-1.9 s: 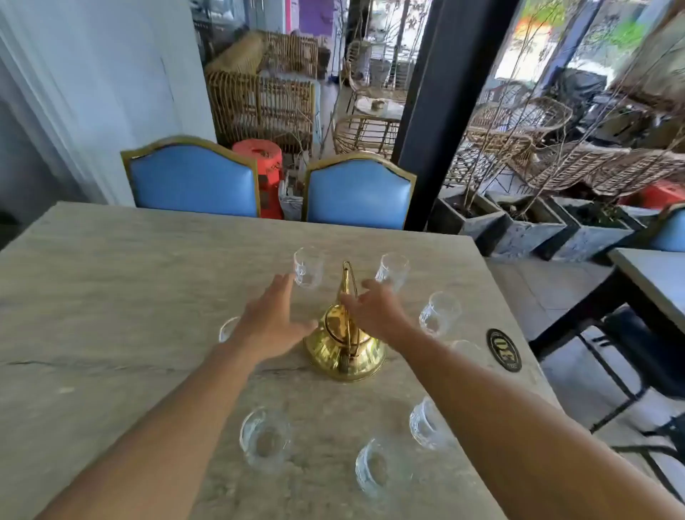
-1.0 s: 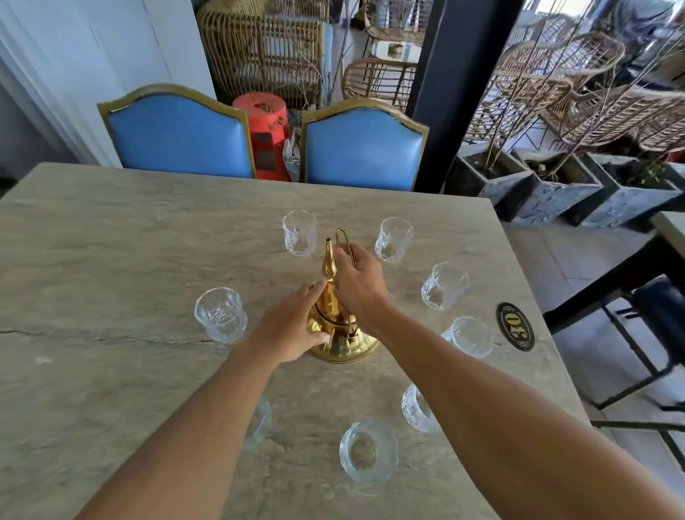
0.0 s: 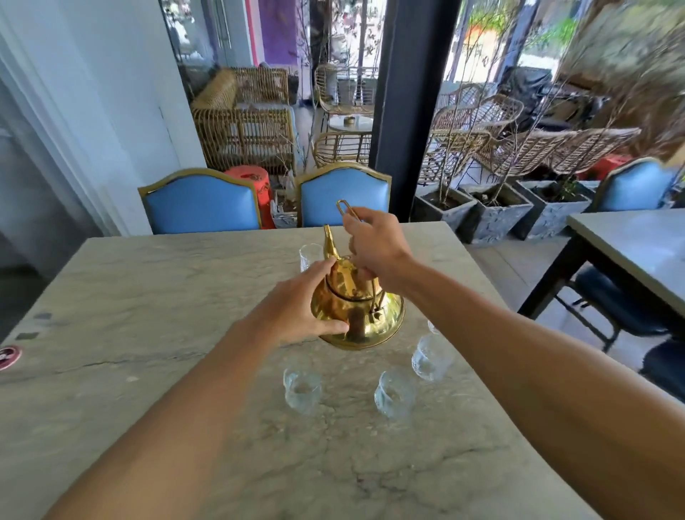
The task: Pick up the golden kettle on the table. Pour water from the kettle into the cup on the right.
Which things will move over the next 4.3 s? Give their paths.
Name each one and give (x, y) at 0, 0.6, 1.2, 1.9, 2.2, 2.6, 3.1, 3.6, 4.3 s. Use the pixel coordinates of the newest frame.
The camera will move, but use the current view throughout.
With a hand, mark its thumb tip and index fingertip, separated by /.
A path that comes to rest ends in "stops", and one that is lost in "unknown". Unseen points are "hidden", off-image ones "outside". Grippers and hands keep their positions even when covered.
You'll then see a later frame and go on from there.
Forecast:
golden kettle: (356, 305) (360, 450) (304, 485) (306, 480) (306, 481) (311, 479) stops
left hand: (349, 330)/(333, 255) (347, 474)/(340, 355) (286, 510)/(311, 400) (284, 505)/(312, 400) (283, 506)/(310, 402) (286, 505)/(311, 402) stops
right hand: (348, 215)/(338, 225) (362, 346)/(336, 345) (309, 384)/(313, 355) (304, 377)/(305, 356) (300, 377)/(301, 363) (302, 375)/(308, 355) (301, 372)/(306, 351) (300, 373)/(299, 347) (300, 373)/(294, 352)

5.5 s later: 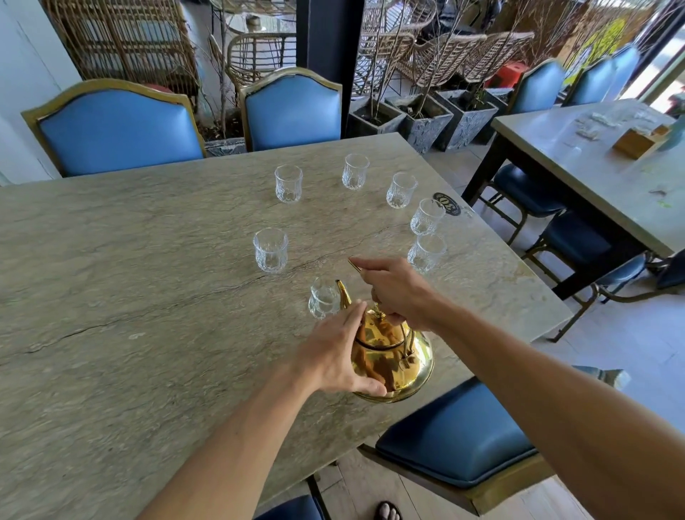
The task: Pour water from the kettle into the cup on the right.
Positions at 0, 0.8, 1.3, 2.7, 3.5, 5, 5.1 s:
golden kettle: (385, 355) (446, 356) (466, 346) (482, 330) (482, 332) (489, 333) (490, 333)
left hand: (387, 393)/(364, 296) (425, 405)/(426, 297) (446, 393)/(442, 291) (468, 383)/(454, 287) (468, 385)/(454, 289) (476, 387)/(459, 289) (476, 388)/(459, 289)
right hand: (369, 270)/(352, 255) (429, 280)/(423, 254) (447, 271)/(437, 249) (450, 262)/(429, 249) (453, 263)/(435, 257) stops

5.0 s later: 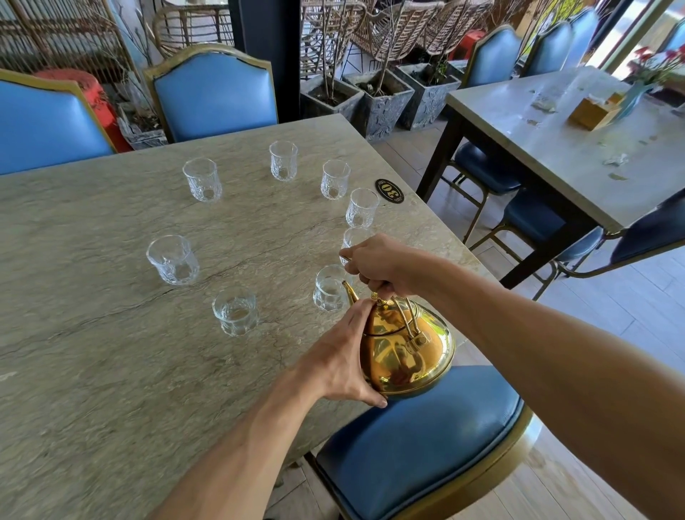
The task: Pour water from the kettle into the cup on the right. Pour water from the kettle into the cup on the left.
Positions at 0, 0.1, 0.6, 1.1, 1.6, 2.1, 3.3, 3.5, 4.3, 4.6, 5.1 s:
golden kettle: (402, 345) (403, 345) (403, 347) (428, 333) (450, 307) (451, 278) (448, 265) (449, 265) (449, 264) stops
left hand: (389, 407)/(376, 295) (389, 408)/(375, 295) (388, 408)/(382, 298) (411, 388)/(400, 277) (434, 354)/(427, 250) (445, 328)/(418, 234) (460, 313)/(416, 230) (461, 312)/(421, 230) (461, 310)/(421, 232) (460, 309)/(419, 230) (458, 307)/(417, 227)
right hand: (355, 264)/(349, 263) (356, 264)/(349, 264) (370, 268)/(355, 249) (398, 241)/(390, 216) (424, 210)/(413, 194) (411, 196)/(396, 187) (389, 204)/(382, 208) (389, 206)/(383, 208) (388, 209)/(381, 212) (390, 207)/(384, 216) (389, 206)/(385, 216)

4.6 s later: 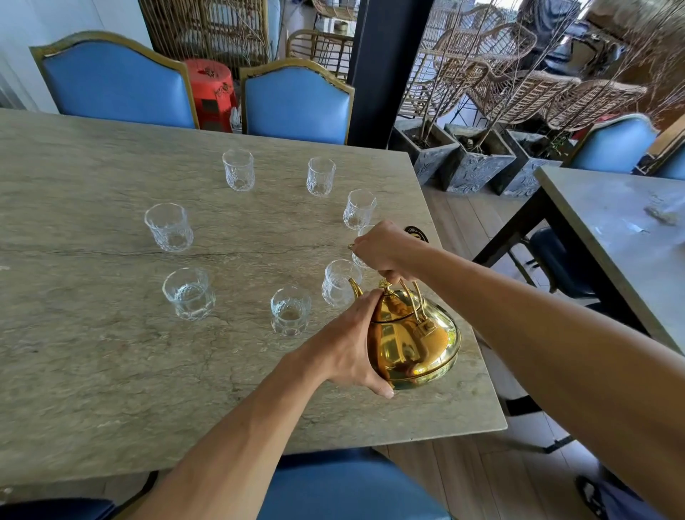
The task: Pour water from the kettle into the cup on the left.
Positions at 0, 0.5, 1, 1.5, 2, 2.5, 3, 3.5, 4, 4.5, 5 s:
golden kettle: (409, 337) (409, 334) (411, 333) (412, 334) (414, 338) (404, 338) (421, 324) (454, 288) (461, 275) (458, 267) (454, 261)
left hand: (395, 397)/(391, 287) (395, 394)/(391, 283) (397, 392)/(394, 282) (399, 393)/(395, 284) (402, 397)/(399, 286) (385, 391)/(394, 283) (399, 377)/(411, 270) (443, 336)/(429, 243) (460, 326)/(434, 241) (459, 315)/(437, 223) (459, 307)/(430, 224)
right hand: (370, 251)/(367, 259) (370, 250)/(368, 259) (365, 247)/(366, 251) (364, 248)/(363, 250) (368, 249)/(366, 252) (389, 240)/(385, 230) (411, 229)/(406, 216) (430, 207)/(418, 195) (421, 205)/(410, 199) (405, 204)/(398, 208) (399, 203)/(394, 207)

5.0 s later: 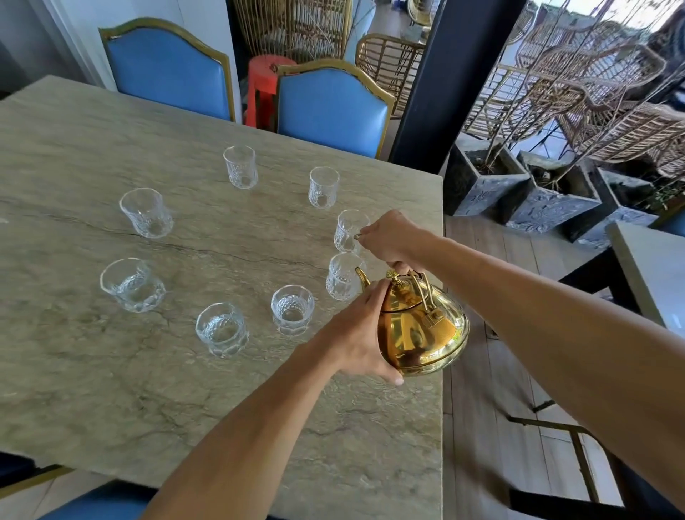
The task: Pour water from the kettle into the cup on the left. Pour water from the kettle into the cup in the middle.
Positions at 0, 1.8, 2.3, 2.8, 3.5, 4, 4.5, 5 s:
golden kettle: (417, 324) (419, 321) (420, 322) (423, 326) (423, 329) (418, 336) (460, 324) (468, 266)
left hand: (404, 384)/(398, 271) (406, 381)/(397, 264) (406, 382)/(399, 263) (409, 387)/(402, 268) (409, 392)/(401, 270) (391, 388)/(406, 280) (423, 371)/(454, 260) (452, 314)/(448, 221)
right hand: (367, 237)/(367, 240) (380, 245)/(371, 251) (367, 238)/(370, 243) (369, 243)/(370, 245) (370, 242)/(371, 248) (403, 237)/(399, 222) (463, 215)/(458, 198) (448, 179)/(436, 169)

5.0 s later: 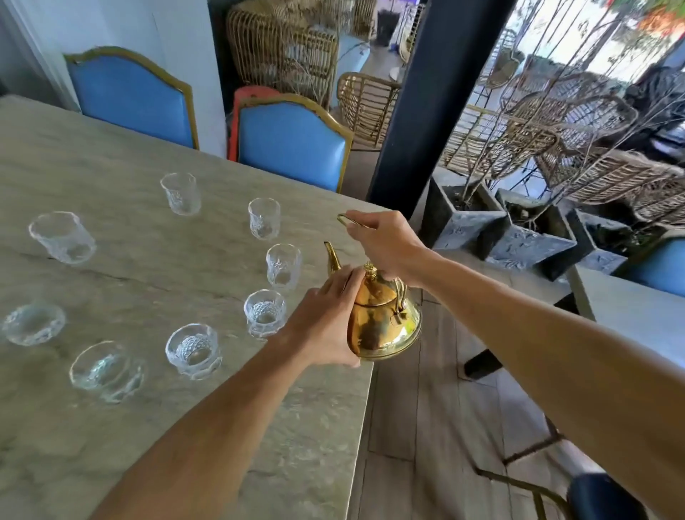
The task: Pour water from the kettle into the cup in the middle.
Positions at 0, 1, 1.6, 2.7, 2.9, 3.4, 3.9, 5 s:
golden kettle: (377, 315) (361, 281) (362, 282) (364, 282) (365, 284) stops
left hand: (361, 366)/(363, 265) (364, 331)/(328, 245) (367, 331)/(329, 247) (370, 332)/(330, 244) (370, 333)/(332, 246) stops
right hand: (353, 222)/(348, 211) (304, 220)/(296, 225) (300, 228)/(294, 232) (299, 228)/(297, 233) (301, 229)/(300, 235) (298, 229)/(299, 236) (299, 226)/(305, 237) (298, 228)/(306, 238)

